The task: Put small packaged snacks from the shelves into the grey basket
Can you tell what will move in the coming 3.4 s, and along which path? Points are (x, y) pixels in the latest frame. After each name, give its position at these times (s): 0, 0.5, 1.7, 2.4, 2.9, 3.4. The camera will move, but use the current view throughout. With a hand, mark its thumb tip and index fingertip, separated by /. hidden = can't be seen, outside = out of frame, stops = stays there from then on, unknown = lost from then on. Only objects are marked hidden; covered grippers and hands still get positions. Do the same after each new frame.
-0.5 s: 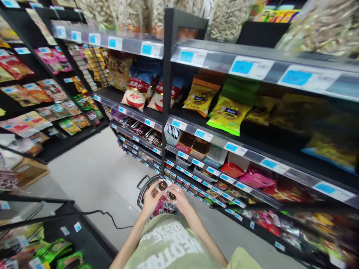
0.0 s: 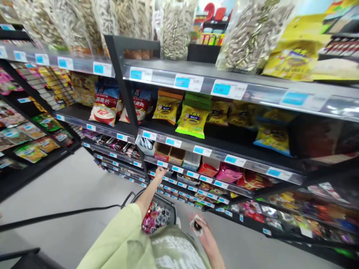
small white snack packet with dark round centre: (197, 226) (170, 208) (153, 202) (156, 209) (135, 212) (154, 198)
left hand: (168, 166)/(167, 165) (159, 208)/(160, 207) (147, 202)/(144, 203) (150, 214)/(155, 207) (137, 214)/(136, 207) (149, 201)/(150, 209)
right hand: (197, 219)/(197, 214) (167, 210)/(167, 201) (159, 198)/(163, 203) (155, 202)/(157, 205) (145, 211)/(147, 205) (153, 200)/(154, 204)

